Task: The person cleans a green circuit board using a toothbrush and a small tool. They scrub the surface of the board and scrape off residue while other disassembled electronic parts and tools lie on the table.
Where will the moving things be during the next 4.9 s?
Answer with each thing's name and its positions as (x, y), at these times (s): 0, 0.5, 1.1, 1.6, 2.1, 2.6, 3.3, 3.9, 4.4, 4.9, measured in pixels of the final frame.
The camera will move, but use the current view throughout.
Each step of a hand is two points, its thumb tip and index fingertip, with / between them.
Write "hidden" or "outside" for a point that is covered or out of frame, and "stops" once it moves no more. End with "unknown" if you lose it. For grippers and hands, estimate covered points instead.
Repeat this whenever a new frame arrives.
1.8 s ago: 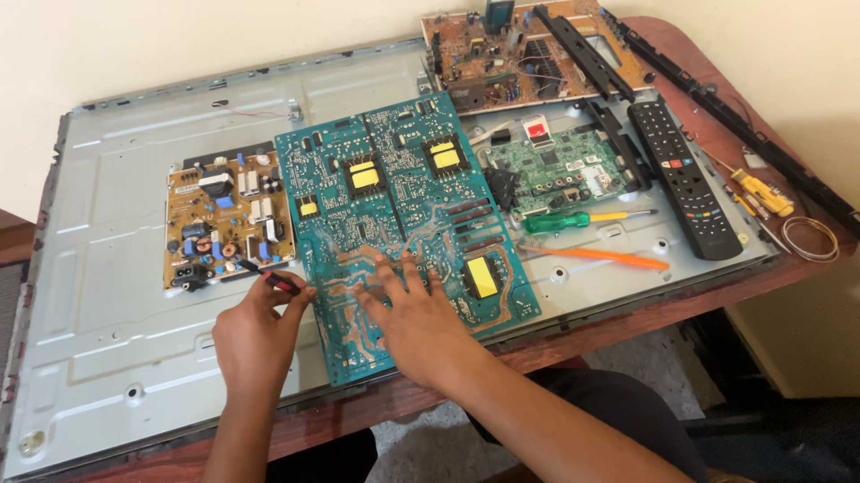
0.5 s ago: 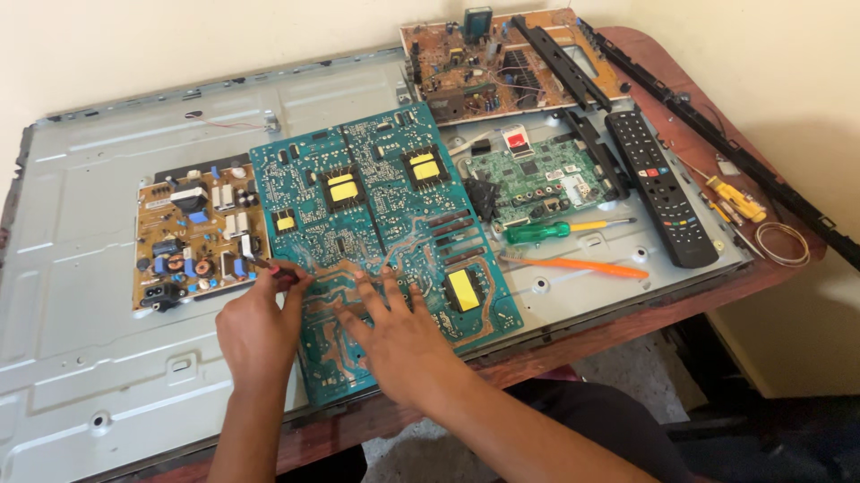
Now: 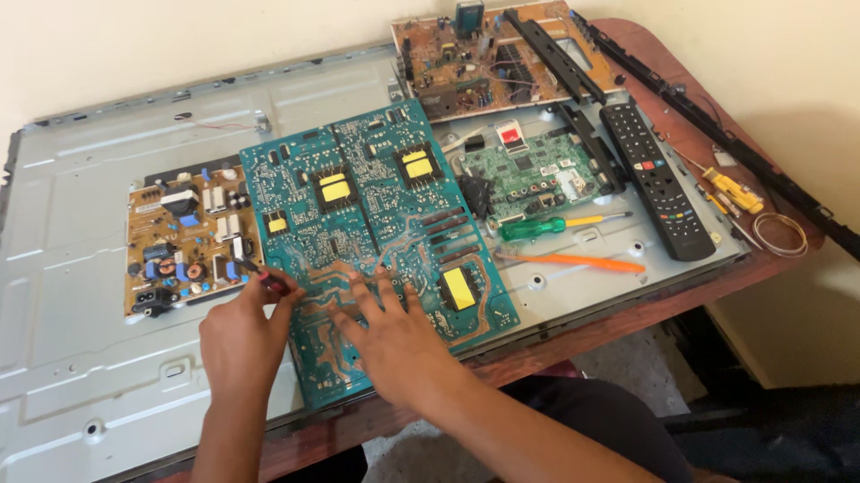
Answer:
orange toothbrush: (571, 260) (571, 260) (571, 260) (562, 262) (579, 280) (366, 262) (324, 370) (346, 346) (336, 303) (331, 315)
small red and black screwdriver: (273, 282) (234, 297) (203, 271) (209, 277) (207, 277) (206, 269) (210, 281) (209, 282) (207, 280) (210, 294)
left hand: (298, 292)/(286, 288) (266, 299)/(252, 300) (212, 288)/(231, 282) (217, 281)/(233, 279) (206, 286)/(226, 278) (220, 280)/(215, 272) (224, 285)/(211, 276) (215, 286)/(221, 276) (214, 287)/(220, 279) (226, 302)/(218, 295)
right hand: (365, 354)/(334, 301) (362, 364)/(336, 303) (509, 245)/(504, 210) (572, 262)/(564, 258) (574, 276)/(561, 262) (388, 283)/(359, 252) (340, 365)/(311, 351) (367, 350)/(339, 349) (353, 310)/(323, 302) (351, 318)/(323, 313)

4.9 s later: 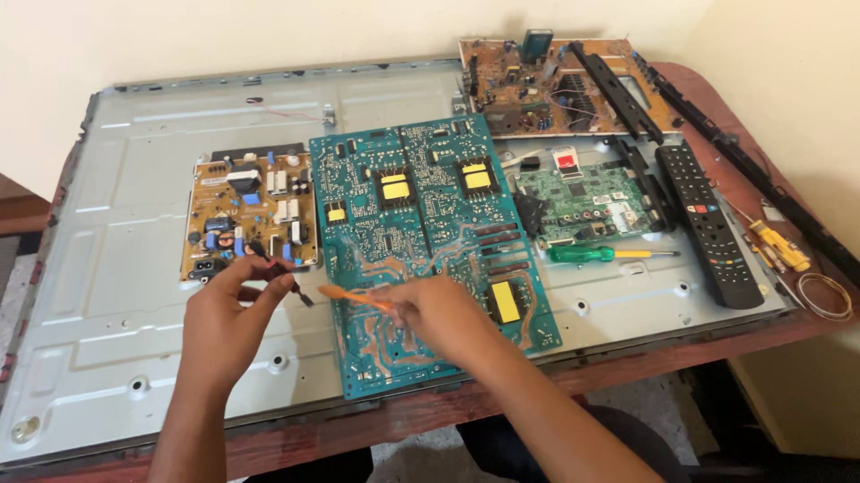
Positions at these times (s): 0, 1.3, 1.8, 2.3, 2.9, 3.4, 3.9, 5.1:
orange toothbrush: (387, 306) (602, 291) (607, 296) stops
small red and black screwdriver: (275, 268) (304, 278) (309, 276) (313, 275) (313, 279) (318, 284) (323, 289) (308, 305)
left hand: (290, 279)/(281, 271) (328, 295)/(309, 283) (332, 298)/(311, 281) (334, 298)/(309, 280) (336, 293)/(306, 285) (338, 297)/(310, 287) (343, 306)/(321, 287) (333, 314)/(305, 296)
right hand: (404, 312)/(376, 303) (592, 280)/(587, 264) (416, 336)/(397, 293) (405, 353)/(385, 311) (408, 353)/(385, 312) (408, 346)/(387, 308) (398, 345)/(388, 322) (396, 346)/(391, 316)

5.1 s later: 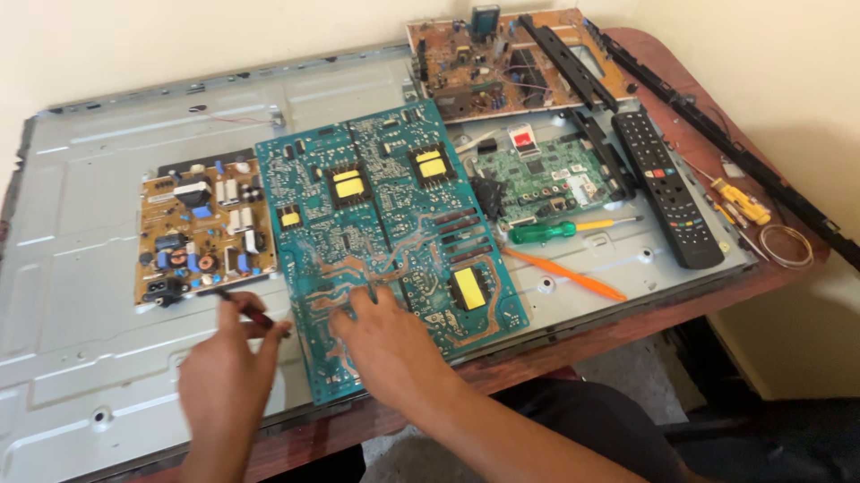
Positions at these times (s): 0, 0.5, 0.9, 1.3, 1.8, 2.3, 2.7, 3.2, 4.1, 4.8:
small red and black screwdriver: (257, 317) (262, 313) (275, 305) (269, 295) (263, 285) (255, 294) (258, 288) (256, 285) (246, 284) (259, 303)
left hand: (284, 322)/(252, 308) (293, 329)/(261, 311) (303, 323)/(296, 314) (288, 297)/(295, 290) (260, 260)/(273, 235) (225, 257)/(246, 301) (246, 260)/(265, 298) (247, 257)/(265, 293) (234, 256)/(254, 296) (249, 271)/(265, 314)
right hand: (348, 347)/(342, 318) (353, 352)/(342, 319) (353, 354)/(342, 322) (353, 354)/(342, 322) (352, 355)/(338, 318) (351, 360)/(336, 318) (330, 358)/(317, 311) stops

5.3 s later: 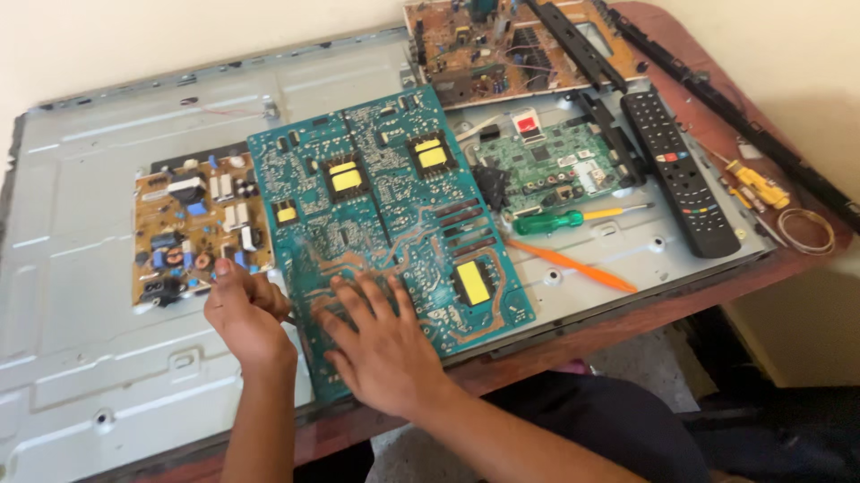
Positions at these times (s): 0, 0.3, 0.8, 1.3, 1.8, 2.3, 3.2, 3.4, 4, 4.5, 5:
small red and black screwdriver: (255, 302) (247, 290) (249, 287) (249, 296) (253, 327) (269, 333) (266, 353) (262, 356) (272, 353) (294, 338) (273, 340)
left hand: (214, 261)/(240, 301) (212, 252)/(241, 289) (223, 258)/(253, 289) (233, 265)/(258, 299) (270, 321)/(269, 326) (300, 340)/(284, 328) (297, 359)/(275, 354) (295, 361)/(270, 356) (298, 361)/(276, 358) (315, 343)/(299, 338) (305, 350)/(281, 342)
right hand: (327, 357)/(316, 308) (327, 358)/(317, 309) (328, 357)/(319, 308) (329, 359)/(318, 309) (333, 365)/(318, 317) (342, 370)/(315, 314) (340, 377)/(317, 325) (344, 385)/(316, 331) (348, 383)/(321, 330) (355, 356)/(332, 306) (349, 374)/(321, 324)

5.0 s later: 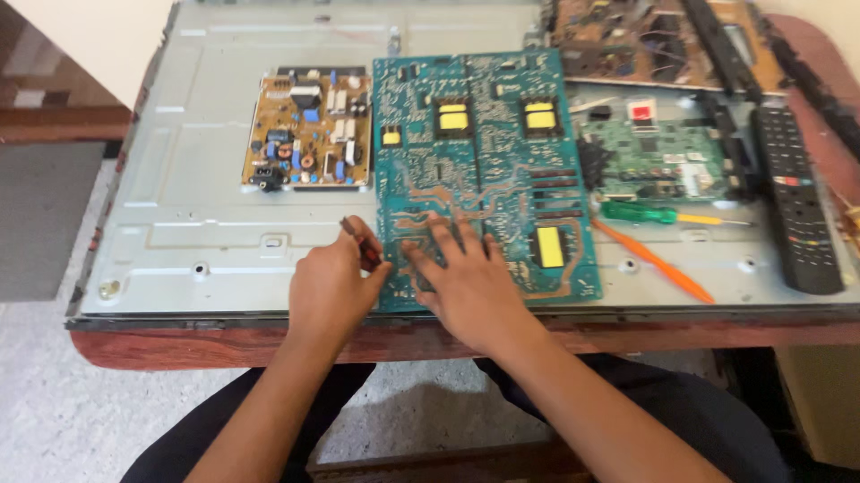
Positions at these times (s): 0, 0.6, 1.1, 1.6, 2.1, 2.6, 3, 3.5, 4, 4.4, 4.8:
small red and black screwdriver: (364, 246) (360, 240) (383, 251) (357, 242) (375, 252) (364, 250) (379, 261) (365, 250) (359, 261) (353, 256) (348, 252)
left hand: (389, 263)/(370, 249) (365, 251)/(354, 247) (373, 262)/(371, 248) (371, 248)/(357, 244) (384, 261)/(369, 253) (373, 254)/(359, 251) (380, 264)/(372, 259) (385, 262)/(368, 256) (381, 268)/(363, 262) (374, 272)/(358, 258) (368, 260)/(353, 251)
right hand: (420, 298)/(406, 245) (403, 294)/(388, 239) (402, 293)/(391, 238) (406, 295)/(391, 238) stops

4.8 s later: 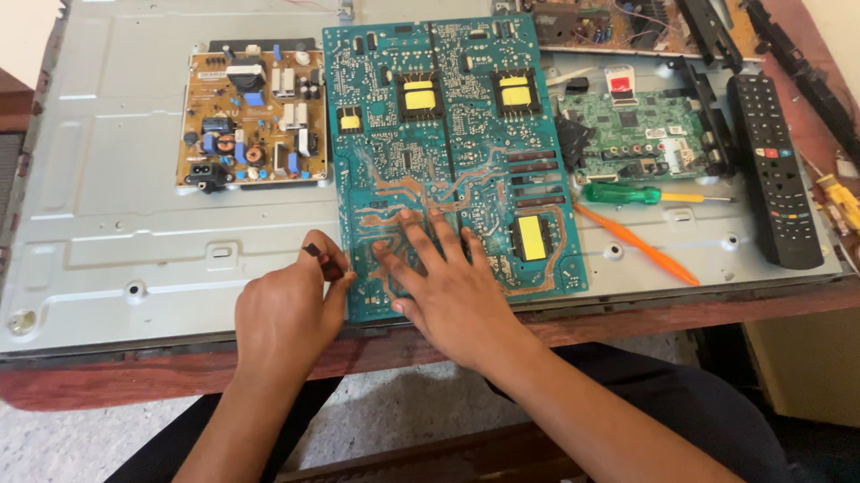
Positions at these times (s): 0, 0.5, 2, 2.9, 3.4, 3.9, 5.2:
small red and black screwdriver: (328, 266) (339, 279) (334, 264) (339, 264) (349, 282) (335, 268) (294, 240)
left hand: (350, 272)/(333, 264) (360, 294)/(341, 282) (357, 287)/(339, 267) (359, 276)/(341, 264) (365, 302)/(347, 281) (358, 283)/(339, 266) (330, 257)/(303, 246)
right hand: (397, 305)/(377, 247) (395, 304)/(377, 245) (398, 302)/(380, 243) (397, 304)/(377, 246) (395, 301)/(379, 244) (397, 303)/(379, 245) (617, 239)/(619, 202)

